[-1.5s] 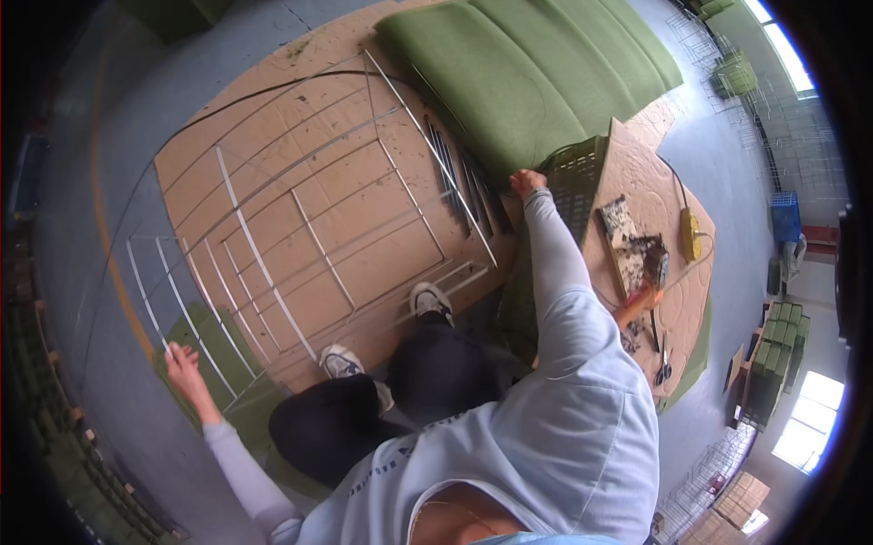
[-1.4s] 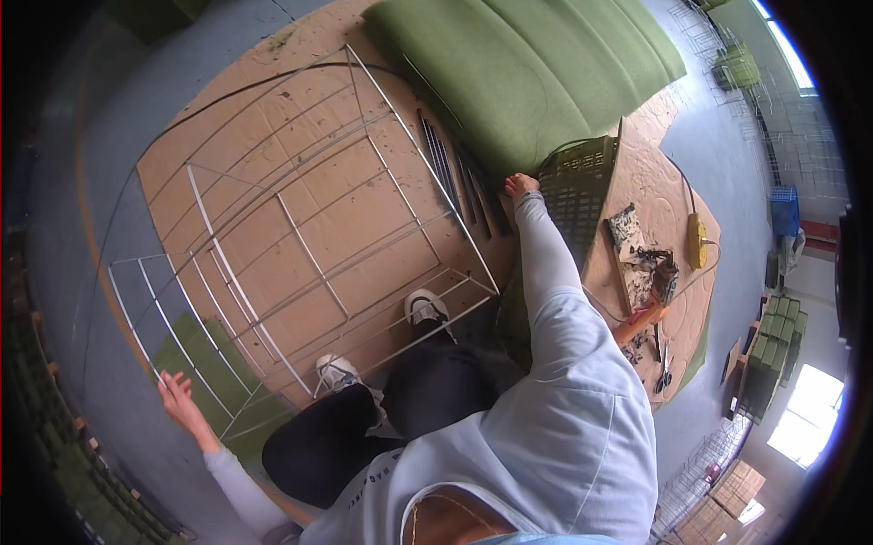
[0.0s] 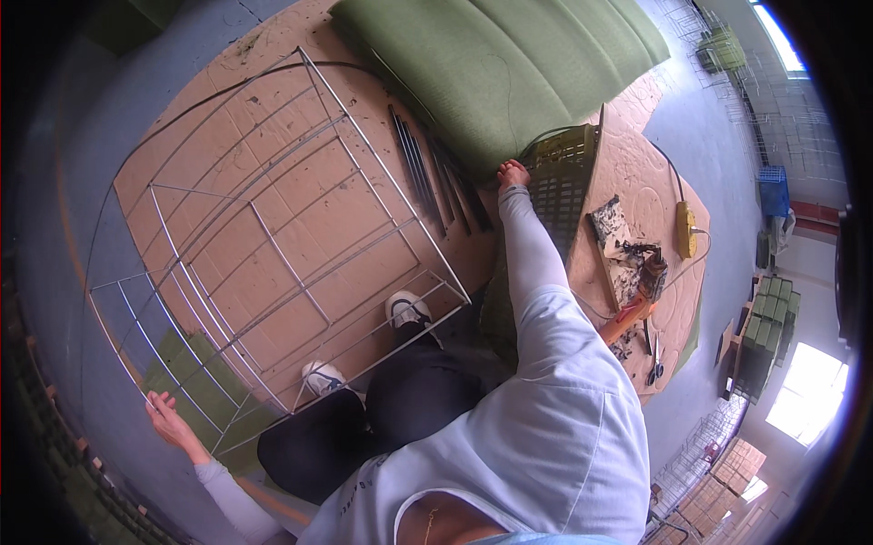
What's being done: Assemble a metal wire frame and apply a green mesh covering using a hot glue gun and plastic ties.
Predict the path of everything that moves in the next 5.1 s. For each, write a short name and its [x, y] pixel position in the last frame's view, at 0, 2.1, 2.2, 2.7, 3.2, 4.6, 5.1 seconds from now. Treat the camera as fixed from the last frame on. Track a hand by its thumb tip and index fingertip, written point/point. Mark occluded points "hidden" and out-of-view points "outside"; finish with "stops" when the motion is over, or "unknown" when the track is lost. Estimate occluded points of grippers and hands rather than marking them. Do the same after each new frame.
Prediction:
metal wire frame: [270, 252] [253, 242] [256, 240] [247, 279] stops
green mesh sheet: [494, 68] outside hidden [132, 475] [74, 402] hidden [212, 355]
left hand: [152, 395]/[152, 391] [157, 371]/[156, 372] [159, 366]/[155, 368] [186, 323]/[121, 314] [215, 341]/[95, 307] unknown

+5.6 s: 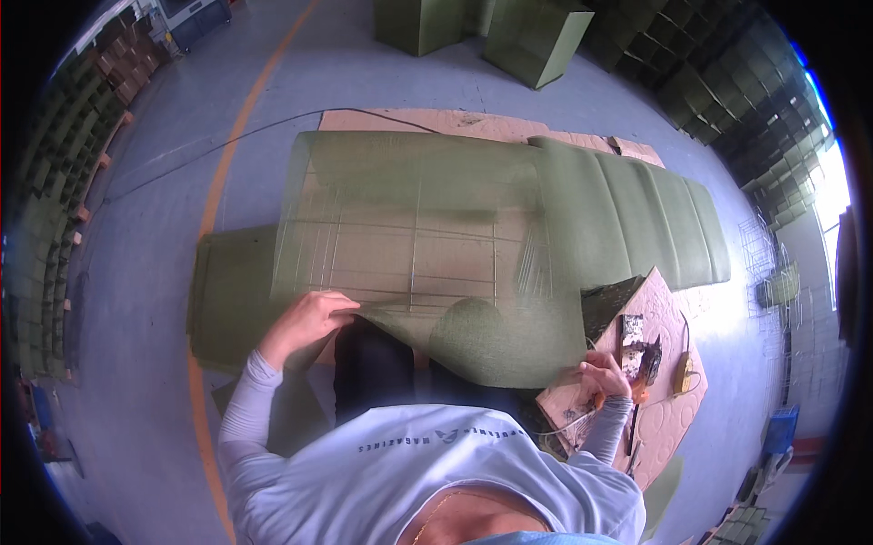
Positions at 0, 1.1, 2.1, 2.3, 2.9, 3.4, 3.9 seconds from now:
green mesh sheet: [430, 245] [401, 253] [421, 226] [423, 221] [424, 232] [415, 220] [420, 219]
left hand: [344, 315]/[352, 297] [297, 131]/[293, 137] [296, 119]/[293, 122] [300, 111]/[304, 113] [308, 133]/[315, 132] [312, 104]/[292, 109] [285, 164]/[287, 170]
right hand: [581, 367]/[579, 363] [516, 156]/[526, 159] [554, 153]/[551, 151] [556, 162]/[552, 157] [552, 155]/[549, 150] [530, 101]/[526, 91] [579, 172]/[570, 180]

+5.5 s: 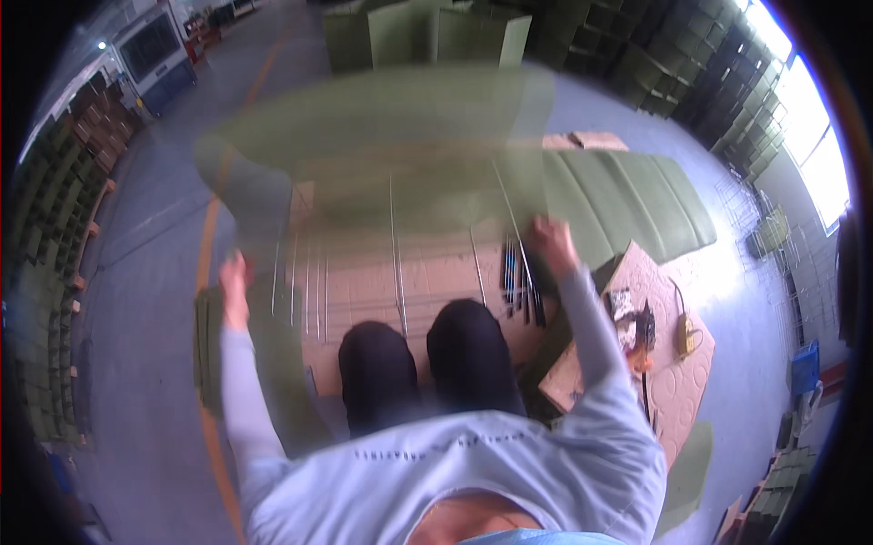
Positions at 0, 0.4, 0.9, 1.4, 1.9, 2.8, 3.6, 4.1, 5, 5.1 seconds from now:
green mesh sheet: [389, 150] [389, 222] [381, 212] [386, 230] [386, 226] [374, 185] [386, 224] [381, 235] [396, 237] [394, 235]
left hand: [238, 252]/[246, 258] [257, 310]/[262, 322] [265, 290]/[262, 285] [269, 320]/[267, 315] [275, 315]/[271, 308] [205, 189]/[207, 191] [277, 312]/[276, 309] [279, 316]/[278, 315] [269, 321]/[267, 318] [267, 322]/[266, 320]
right hand: [536, 224]/[533, 215] [524, 271]/[523, 267] [522, 232]/[521, 229] [534, 266]/[533, 267] [528, 264]/[528, 264] [528, 108]/[523, 111] [545, 251]/[543, 250] [546, 256]/[545, 256] [540, 267]/[541, 265] [537, 266]/[539, 265]

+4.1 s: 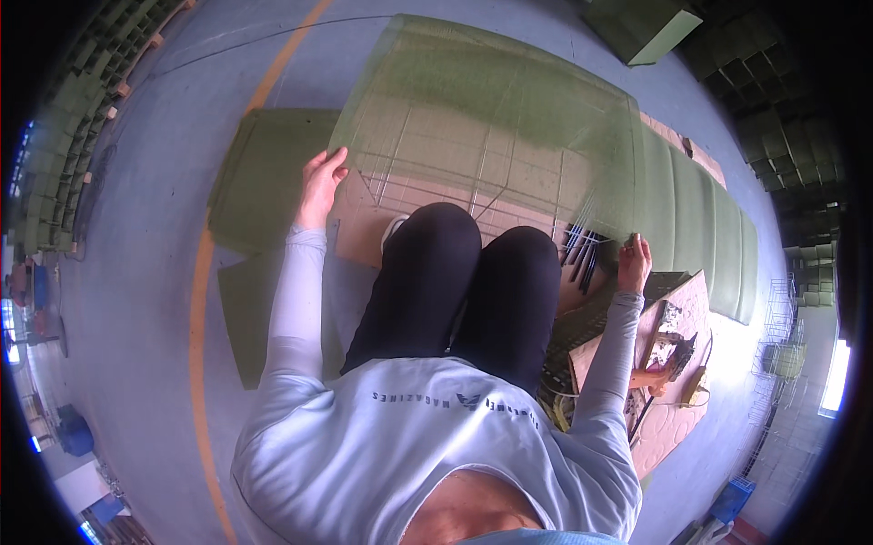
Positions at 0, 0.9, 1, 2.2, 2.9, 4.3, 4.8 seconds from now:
green mesh sheet: [488, 120] [513, 132] [512, 129] [492, 123] [498, 120] [506, 112] [497, 113]
left hand: [342, 151]/[340, 149] [327, 152]/[326, 149] [324, 153]/[324, 150] [337, 129]/[338, 127] [335, 130]/[336, 127] [429, 160]/[418, 125] [392, 13]/[373, 8]
right hand: [637, 236]/[636, 236] [627, 242]/[629, 242] [625, 240]/[627, 239] [638, 239]/[637, 235] [518, 205]/[499, 178] [464, 195]/[456, 159] [465, 197]/[457, 158]

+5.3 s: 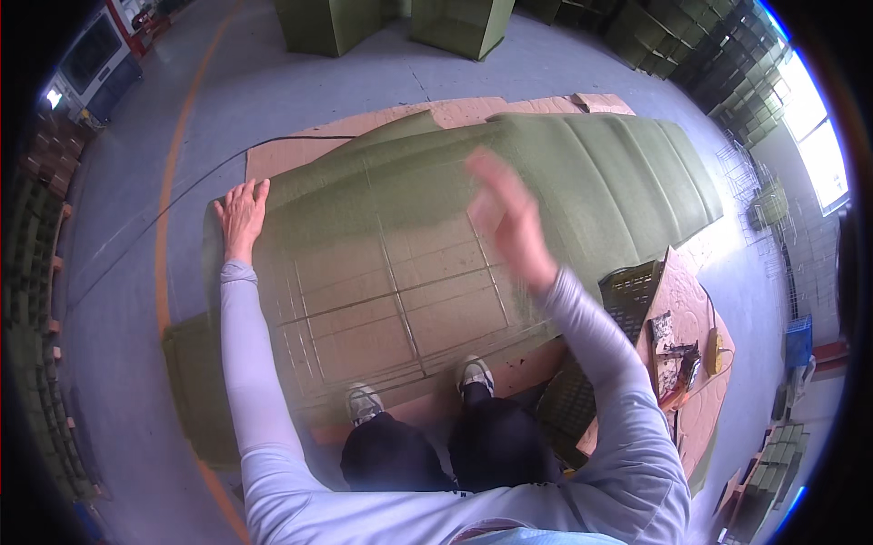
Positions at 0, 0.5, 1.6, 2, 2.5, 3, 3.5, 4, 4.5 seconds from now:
green mesh sheet: [389, 252] [393, 255] [421, 262] [382, 291] [378, 276] [419, 278] [411, 263] [409, 277] [401, 267]
left hand: [266, 183]/[250, 181] [273, 175]/[262, 174] [360, 345]/[335, 283] [356, 382]/[324, 347] [365, 372]/[338, 339] [346, 374]/[317, 334] unknown
right hand: [491, 192]/[479, 160] [511, 121]/[516, 125] [456, 349]/[458, 293] [463, 332]/[467, 284] [480, 325]/[486, 283] [456, 340]/[470, 291] [511, 312]/[538, 273] [538, 298]/[562, 263] [563, 296]/[591, 269]

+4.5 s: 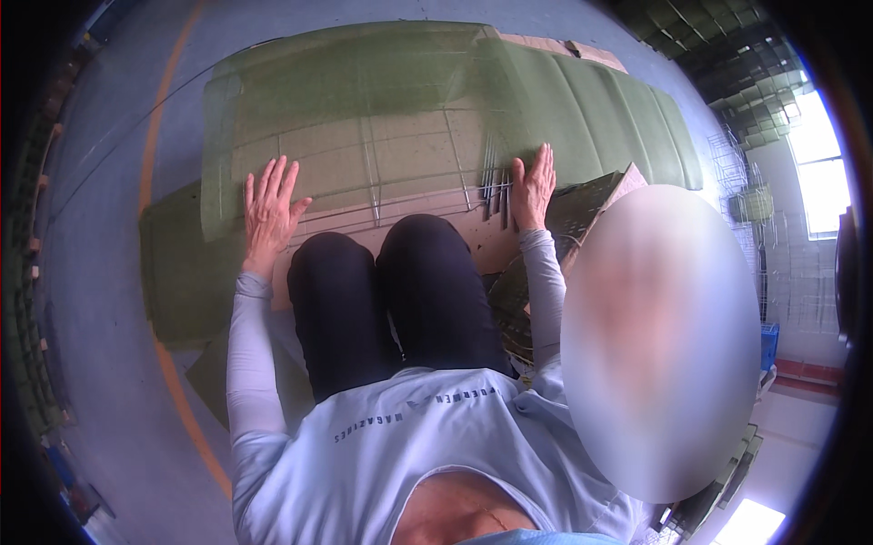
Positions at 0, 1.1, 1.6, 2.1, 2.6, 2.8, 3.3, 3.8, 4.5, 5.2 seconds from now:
green mesh sheet: [368, 120] [375, 111] [349, 112] [359, 106] [377, 107] [376, 109] [375, 111] [368, 104] [357, 106] [354, 107]
right hand: [513, 160]/[542, 142] [475, 176]/[490, 144] [417, 181]/[429, 131] [411, 185]/[424, 143] [413, 184]/[425, 138] [469, 147]/[498, 116] [483, 158]/[509, 133] [536, 64]/[543, 68] [497, 34]/[499, 38] [488, 43]/[481, 43]

